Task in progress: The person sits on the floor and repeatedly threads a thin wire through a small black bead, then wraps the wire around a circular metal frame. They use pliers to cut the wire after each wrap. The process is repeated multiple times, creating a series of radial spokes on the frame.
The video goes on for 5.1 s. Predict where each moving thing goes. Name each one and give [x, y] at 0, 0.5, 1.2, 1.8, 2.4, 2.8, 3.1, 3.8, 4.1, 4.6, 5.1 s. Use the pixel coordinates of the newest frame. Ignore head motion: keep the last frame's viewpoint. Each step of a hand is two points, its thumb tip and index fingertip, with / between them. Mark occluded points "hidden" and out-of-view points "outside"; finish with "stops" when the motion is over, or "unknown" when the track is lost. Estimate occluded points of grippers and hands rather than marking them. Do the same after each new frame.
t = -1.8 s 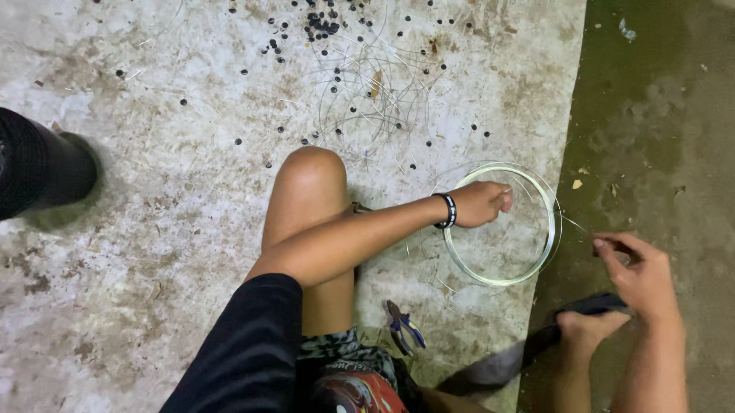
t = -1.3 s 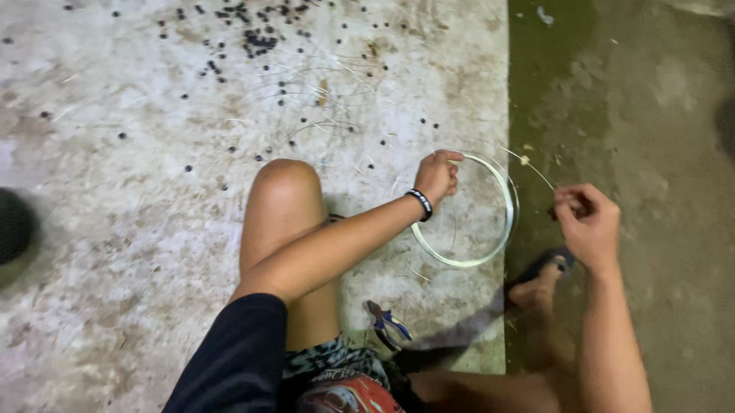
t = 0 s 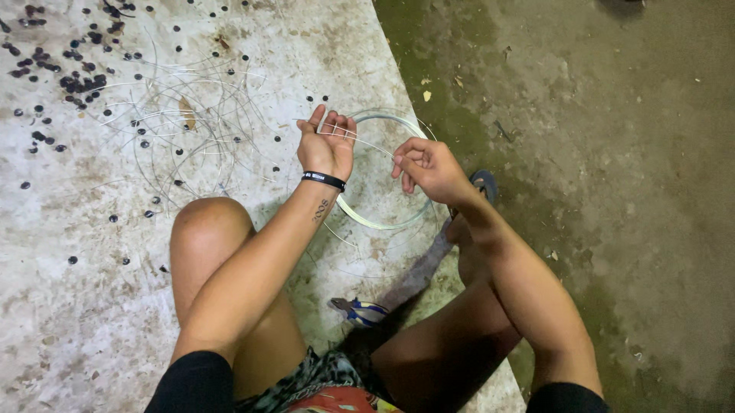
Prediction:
length of thin wire: [385, 150] [392, 155] [394, 144] stops
left hand: [295, 115]/[322, 101] [334, 104]/[349, 106] [361, 113]/[376, 116] [368, 122]/[338, 107] [356, 115]/[343, 108] [357, 115]/[347, 113] [357, 114]/[349, 115] [362, 122]/[345, 111] [361, 120]/[349, 111] [351, 111]/[341, 102] [347, 108]/[335, 99]
right hand: [397, 160]/[395, 163] [402, 166]/[395, 163] [403, 153]/[398, 157] [404, 154]/[397, 156] [408, 152]/[400, 154] [409, 154]/[401, 156] [411, 156]/[402, 156] [412, 159]/[405, 159] [408, 160]/[401, 161] [413, 159]/[402, 161] [413, 163]/[405, 169]

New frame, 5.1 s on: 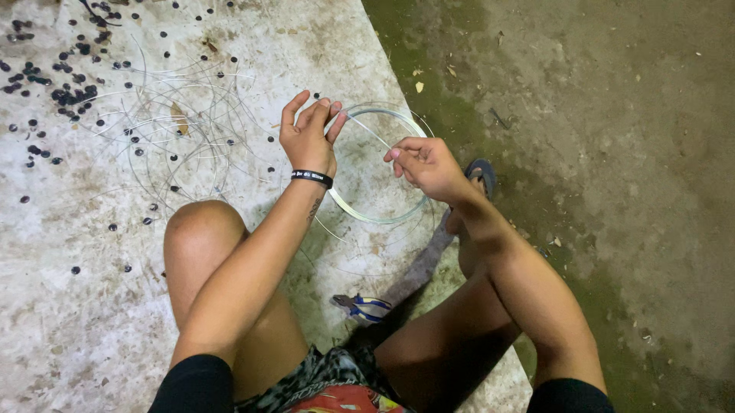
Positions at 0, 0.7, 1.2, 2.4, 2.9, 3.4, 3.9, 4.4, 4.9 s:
length of thin wire: [374, 134] [375, 131] [372, 126] [359, 121] [358, 121] [328, 103] [315, 100] [321, 131] [303, 198]
left hand: [323, 102]/[312, 93] [339, 104]/[317, 89] [324, 94]/[301, 81] [338, 105]/[331, 96] [380, 138]/[374, 129] [342, 109]/[337, 103] [332, 104]/[327, 100] [374, 159]/[366, 156] [374, 214]/[369, 214]
right hand: [394, 155]/[387, 161] [395, 153]/[387, 157] [400, 154]/[391, 157] [394, 158]/[385, 165] [396, 161]/[388, 164] [396, 166]/[386, 171] [395, 168]/[387, 175] [396, 180]/[391, 188] [383, 218]/[383, 226]

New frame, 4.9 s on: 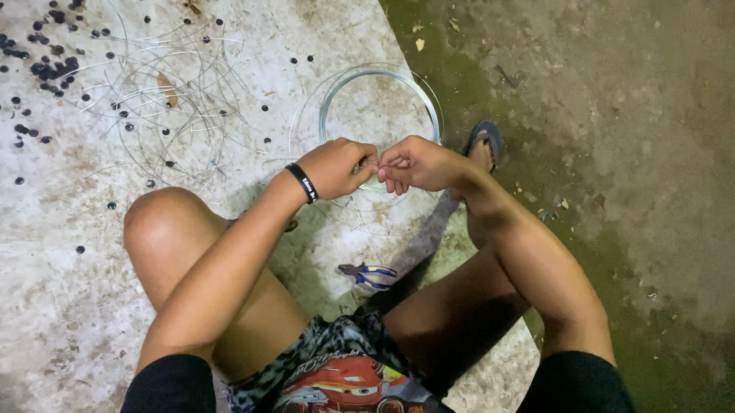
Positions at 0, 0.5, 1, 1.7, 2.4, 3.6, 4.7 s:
blue-handled pliers: [367, 275] [367, 275] [358, 268] [370, 196] [378, 180] [386, 180] [374, 180]
length of thin wire: [296, 157] [298, 165] [297, 165] [301, 172] [356, 174] [358, 177] [340, 183]
left hand: [371, 170]/[366, 171] [361, 161]/[359, 161] [350, 158]/[346, 158] [355, 168]/[352, 171] [365, 171]/[360, 173] [374, 173]/[369, 172] [357, 146]/[355, 153]
right hand: [381, 175]/[382, 184] [375, 230]/[380, 220] [357, 279]/[358, 250] [362, 213]/[364, 188] [367, 196]/[377, 165] [370, 172]/[373, 172] [357, 180]/[364, 183]

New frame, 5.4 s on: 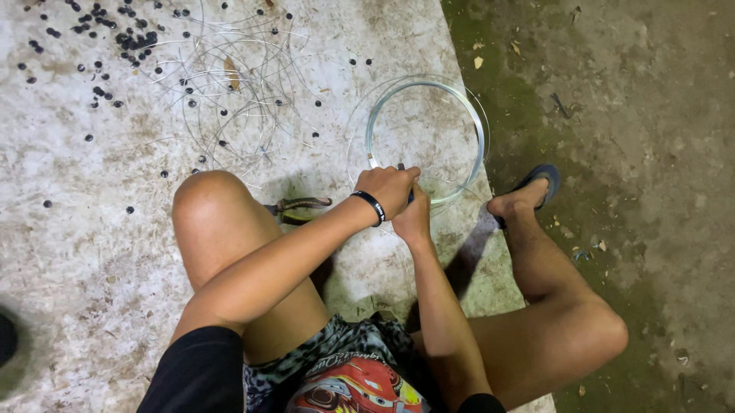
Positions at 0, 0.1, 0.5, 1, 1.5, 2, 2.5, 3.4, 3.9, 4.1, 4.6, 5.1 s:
blue-handled pliers: [408, 187] [408, 187] [403, 183] [373, 248] [367, 275] stops
length of thin wire: hidden hidden hidden [423, 162] [403, 165] [402, 157] [270, 45] hidden hidden hidden hidden hidden
thin wire strand from coil: hidden hidden hidden hidden hidden [451, 185] [449, 187] [435, 162] [427, 172] [430, 168] [431, 176] [428, 177]
left hand: [411, 187]/[414, 182] [409, 187]/[413, 180] [405, 186]/[411, 177] [404, 163]/[404, 161] [399, 162]/[400, 166] [396, 153]/[394, 161] [294, 53]/[297, 57] [413, 132]/[429, 117] [421, 127]/[438, 119] [432, 133]/[437, 116] [428, 142]/[413, 115] [413, 130]/[407, 112]
right hand: [389, 192]/[396, 186] [387, 192]/[396, 185] [384, 193]/[397, 173] [368, 252]/[373, 240] [448, 172]/[459, 146] [450, 188]/[444, 181] [451, 185]/[447, 181] [442, 175]/[439, 169] [430, 182]/[427, 178] [437, 183]/[431, 179] [431, 184]/[425, 180] [430, 184]/[425, 180]

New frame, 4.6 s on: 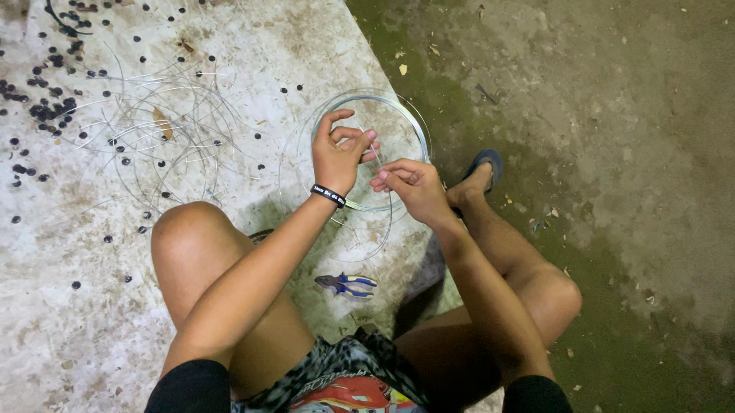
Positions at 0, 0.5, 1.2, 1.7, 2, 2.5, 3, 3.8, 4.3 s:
thin wire strand from coil: [382, 168] [379, 169] [380, 169] [381, 168] [380, 169] [371, 160] [397, 164] [430, 160] [424, 162]
left hand: [372, 135]/[352, 113] [355, 125]/[345, 110] [367, 136]/[351, 108] [368, 138]/[344, 102] [367, 137]/[348, 103] [343, 114]/[318, 90] [387, 162]/[385, 157] [393, 192]/[390, 190] [390, 181]/[386, 181]
right hand: [384, 175]/[378, 173] [383, 175]/[378, 173] [383, 175]/[377, 172] [384, 177]/[379, 174] [384, 178]/[379, 175] [382, 188]/[376, 185] [404, 164]/[398, 160] [457, 137]/[451, 132] [465, 139]/[470, 139]

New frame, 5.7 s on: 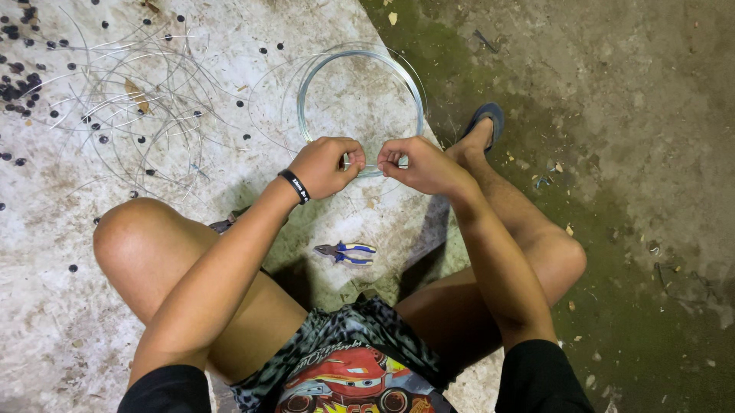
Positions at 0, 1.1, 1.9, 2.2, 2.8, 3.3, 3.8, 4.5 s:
blue-handled pliers: [345, 252] [345, 252] [345, 252] [337, 250] [357, 174] [353, 140] stops
thin wire strand from coil: [367, 164] [352, 134] [310, 133] [298, 134] [301, 108] [332, 108] [343, 112] [344, 112]
left hand: [360, 167]/[359, 165] [356, 139]/[357, 137] [301, 116]/[301, 117] [297, 127]/[296, 128] [301, 128]/[301, 128] [321, 143]/[322, 143] [331, 151]/[331, 150] [330, 153]/[331, 152]
right hand: [382, 170]/[381, 165] [362, 143]/[361, 145] [353, 237]/[356, 214] [336, 263]/[331, 230] [349, 185]/[339, 175] [357, 156]/[336, 132] [347, 153]/[326, 130] [348, 152]/[330, 132]

